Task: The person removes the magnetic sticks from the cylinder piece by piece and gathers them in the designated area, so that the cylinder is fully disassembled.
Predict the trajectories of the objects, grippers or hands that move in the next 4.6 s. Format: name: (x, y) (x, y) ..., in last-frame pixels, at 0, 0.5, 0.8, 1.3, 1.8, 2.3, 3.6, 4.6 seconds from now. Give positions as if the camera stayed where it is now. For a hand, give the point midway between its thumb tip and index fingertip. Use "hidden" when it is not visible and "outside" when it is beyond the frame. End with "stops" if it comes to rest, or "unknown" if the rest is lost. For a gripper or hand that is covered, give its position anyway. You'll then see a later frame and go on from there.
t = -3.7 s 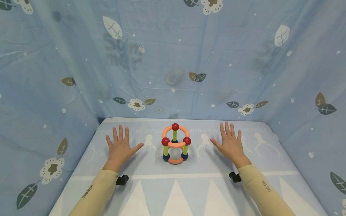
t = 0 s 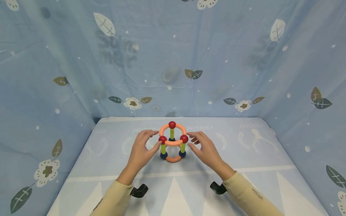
left hand: (158, 138) (170, 140) (176, 141) (178, 143) (179, 143) (178, 144) (175, 147) (173, 143)

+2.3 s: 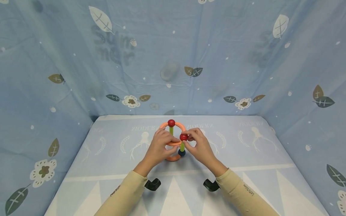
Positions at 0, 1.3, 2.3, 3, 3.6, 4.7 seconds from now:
left hand: (178, 144) (174, 146) (172, 143) (160, 134) (148, 141) (160, 154)
right hand: (181, 138) (181, 138) (181, 138) (186, 138) (189, 145) (182, 152)

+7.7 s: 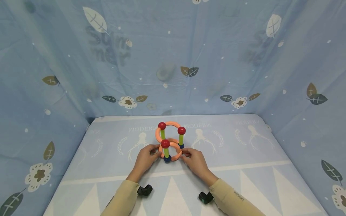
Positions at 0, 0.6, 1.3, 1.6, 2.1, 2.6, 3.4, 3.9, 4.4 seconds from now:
curved orange magnetic stick: (175, 146) (181, 144) (183, 143) stops
curved orange magnetic stick: (158, 134) (161, 140) (164, 142) (166, 143) (166, 143) (167, 144) (167, 144) (167, 144) hidden
left hand: (160, 150) (160, 154) (162, 157) (163, 158) (163, 159) (159, 155) (155, 139) (174, 142) (180, 145)
right hand: (178, 154) (180, 151) (182, 151) (182, 150) (182, 149) (183, 146) (186, 142) (183, 141) (182, 141)

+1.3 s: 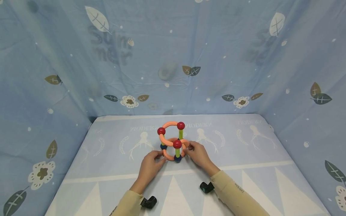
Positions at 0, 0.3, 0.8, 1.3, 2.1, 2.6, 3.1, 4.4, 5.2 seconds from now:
curved orange magnetic stick: (185, 142) (186, 141) (186, 141) (186, 141) (186, 141) (186, 141) (186, 141) (188, 142) (198, 143)
left hand: (164, 156) (164, 157) (165, 158) (161, 154) (156, 139) (176, 142) (181, 144) stops
right hand: (184, 150) (184, 149) (184, 148) (185, 146) (188, 141) (184, 141) (183, 141) (182, 143) (194, 141)

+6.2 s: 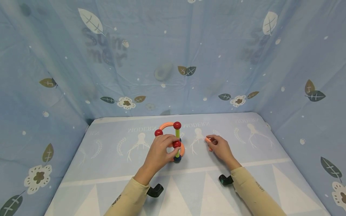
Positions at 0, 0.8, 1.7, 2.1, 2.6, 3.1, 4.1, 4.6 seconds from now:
left hand: (178, 145) (178, 145) (178, 145) (177, 144) (166, 138) (158, 134) stops
right hand: (205, 140) (206, 140) (206, 140) (205, 140) (200, 142) (192, 144) (175, 143) (173, 144)

